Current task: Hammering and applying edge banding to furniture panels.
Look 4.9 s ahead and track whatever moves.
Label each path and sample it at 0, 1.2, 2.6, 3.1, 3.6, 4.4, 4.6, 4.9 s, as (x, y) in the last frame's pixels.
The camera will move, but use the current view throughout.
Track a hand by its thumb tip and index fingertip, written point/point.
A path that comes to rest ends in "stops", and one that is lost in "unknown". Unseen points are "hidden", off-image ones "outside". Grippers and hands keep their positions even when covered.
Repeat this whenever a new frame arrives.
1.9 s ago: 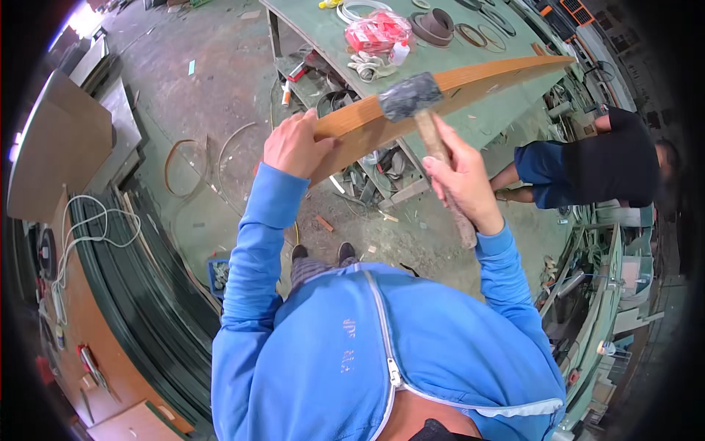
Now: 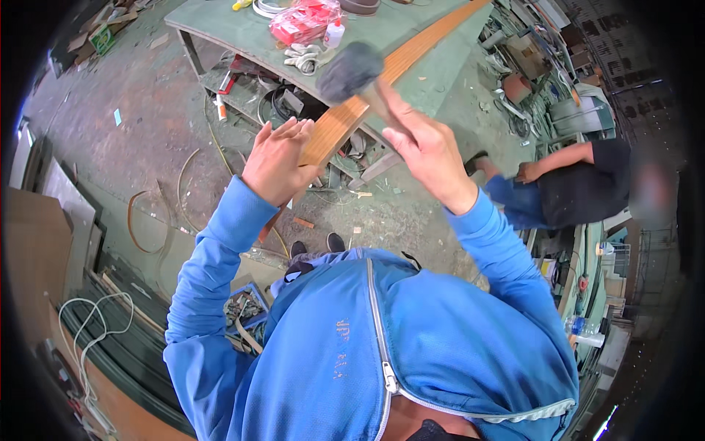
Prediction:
rubber mallet with wooden handle: (372, 95) (408, 75) (441, 37) (448, 37) (467, 27) (463, 22) (459, 26) (465, 24)
left hand: (315, 174)/(308, 121) (353, 137)/(348, 85) (395, 78)/(385, 44) (405, 60)/(397, 37) (413, 61)/(410, 34) (422, 55)/(416, 32) (429, 52)/(421, 28) (437, 45)/(430, 24)
right hand: (388, 142)/(376, 97) (418, 100)/(417, 68) (451, 52)/(446, 38) (460, 49)/(456, 31) (478, 50)/(463, 30) (477, 40)/(463, 22) (473, 42)/(461, 25) (480, 38)/(467, 23)

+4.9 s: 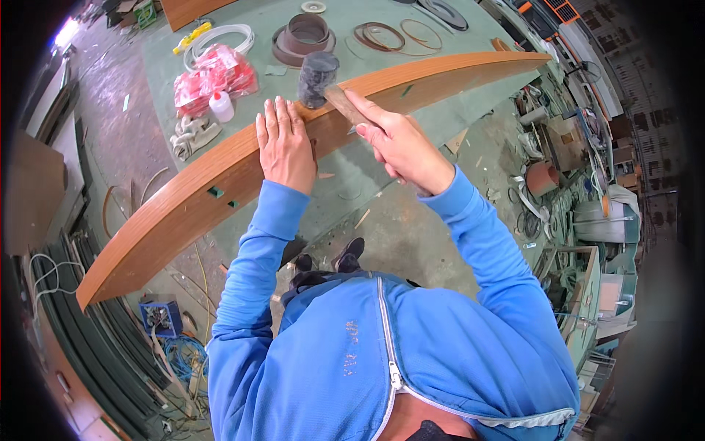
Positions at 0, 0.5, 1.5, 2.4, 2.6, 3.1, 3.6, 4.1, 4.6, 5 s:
rubber mallet with wooden handle: (338, 99) (385, 85) (452, 60) (476, 63) (488, 54) (496, 56) (497, 61) (505, 59) (516, 56) (520, 58)
left hand: (308, 138)/(291, 102) (345, 118)/(329, 84) (393, 97)/(387, 64) (430, 81)/(431, 56) (442, 77)/(441, 54) (457, 78)/(457, 55) (468, 76)/(467, 53) (480, 73)/(478, 52) (488, 69)/(488, 52) (492, 69)/(494, 52)
right hand: (366, 129)/(356, 94) (407, 110)/(405, 79) (460, 89)/(458, 66) (492, 78)/(489, 63) (497, 76)/(493, 61) (506, 76)/(503, 59) (508, 79)/(503, 63) (515, 78)/(511, 63) (524, 74)/(521, 61) (528, 73)/(525, 61)

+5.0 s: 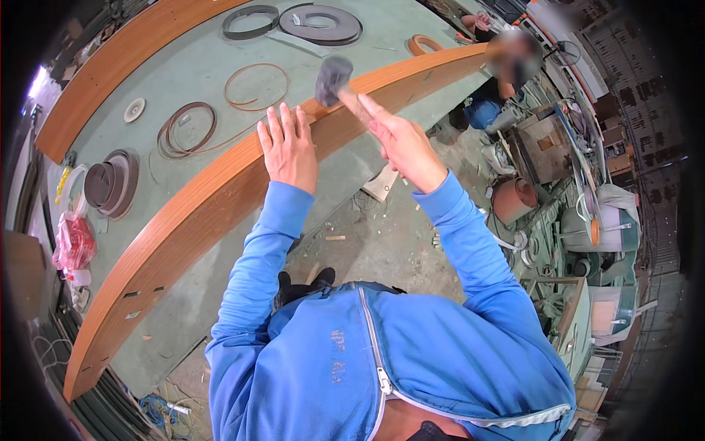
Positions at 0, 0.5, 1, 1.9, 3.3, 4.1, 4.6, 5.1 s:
rubber mallet with wooden handle: (348, 98) (384, 86) (407, 64) (434, 62) (474, 50) (482, 56) (489, 46) (495, 50)
left hand: (302, 142)/(297, 107) (332, 127)/(327, 91) (348, 110)/(344, 80) (386, 97)/(386, 67) unknown
right hand: (376, 127)/(367, 96) (402, 111)/(399, 85) (423, 97)/(419, 64) (451, 90)/(449, 66) (484, 73)/(484, 56) (490, 74)/(487, 57) (497, 64)/(494, 49) (500, 65)/(498, 49)

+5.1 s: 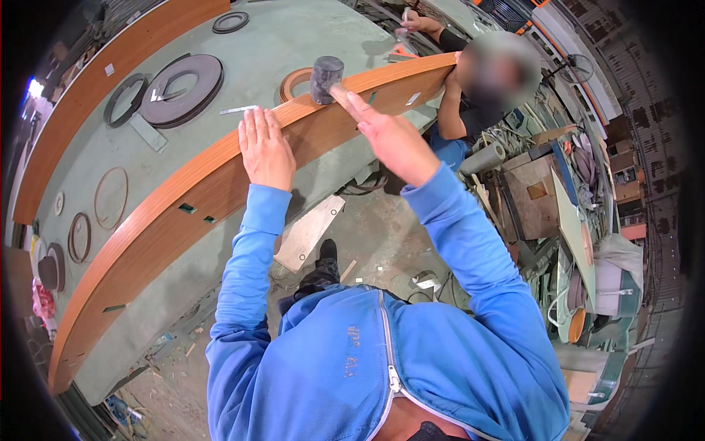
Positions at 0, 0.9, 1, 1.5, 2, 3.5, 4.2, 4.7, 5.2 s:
rubber mallet with wooden handle: (340, 95) (347, 85) (368, 69) (399, 66) (419, 70) (446, 60) (468, 50) (464, 53) (477, 60)
left hand: (281, 136)/(266, 111) (287, 128)/(274, 89) (301, 123)/(291, 90) (352, 110)/(343, 82) (375, 102)/(367, 72) (415, 83)/(408, 58) (430, 75)/(428, 56) stops
right hand: (358, 127)/(350, 90) (375, 123)/(364, 86) (389, 113)/(383, 75) (418, 100)/(418, 69) (433, 98)/(432, 73) (464, 87)/(460, 62) (476, 78)/(477, 60) (476, 75)/(478, 62) (488, 74)/(489, 65)

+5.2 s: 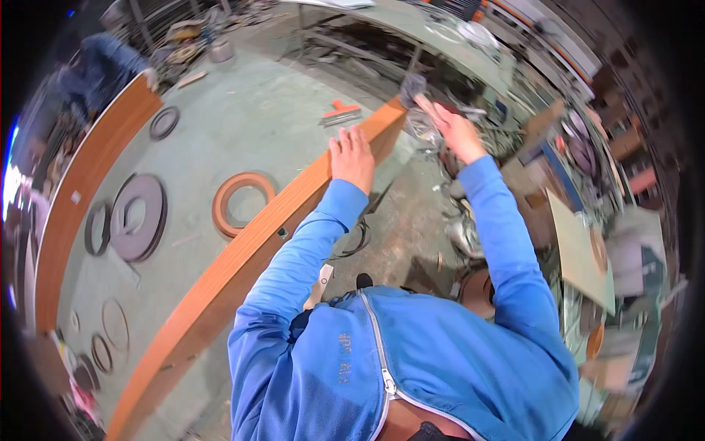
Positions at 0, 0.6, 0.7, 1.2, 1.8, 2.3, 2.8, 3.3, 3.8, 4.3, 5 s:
rubber mallet with wooden handle: (424, 104) (421, 90) (439, 93) (442, 106) (229, 146) hidden hidden hidden hidden hidden hidden
roll of orange wood-grain edge banding: (245, 205) (245, 205) (245, 205) (249, 199) (73, 257) outside outside outside outside hidden hidden
left hand: (363, 153)/(361, 130) (232, 176)/(226, 173) (203, 208)/(194, 222) (229, 210)/(226, 209) (116, 291)/(113, 280) (212, 424)/(205, 429) outside outside outside unknown
right hand: (443, 120)/(442, 105) (447, 103)/(438, 88) (458, 117)/(452, 100) (461, 120)/(454, 107) (264, 140)/(251, 133) (184, 409)/(125, 398) outside outside outside unknown

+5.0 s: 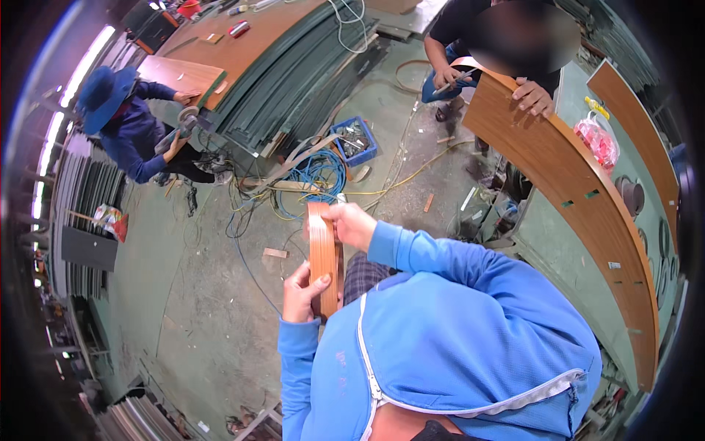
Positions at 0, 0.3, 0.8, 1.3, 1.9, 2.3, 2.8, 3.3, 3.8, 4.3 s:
roll of orange wood-grain edge banding: (326, 276) (293, 171) (319, 39) outside outside outside outside (570, 15) (611, 52) (631, 82)
left hand: (330, 279)/(326, 264) (297, 175)/(303, 167) (322, 25)/(326, 29) outside outside outside outside (559, 18)/(561, 21) (598, 51)/(599, 54) (609, 80)/(610, 82)
right hand: (322, 213)/(313, 214) (300, 104)/(294, 106) (325, 12)/(320, 13) outside outside (549, 5)/(551, 8) (629, 65)/(626, 64) (649, 82)/(649, 84) unknown

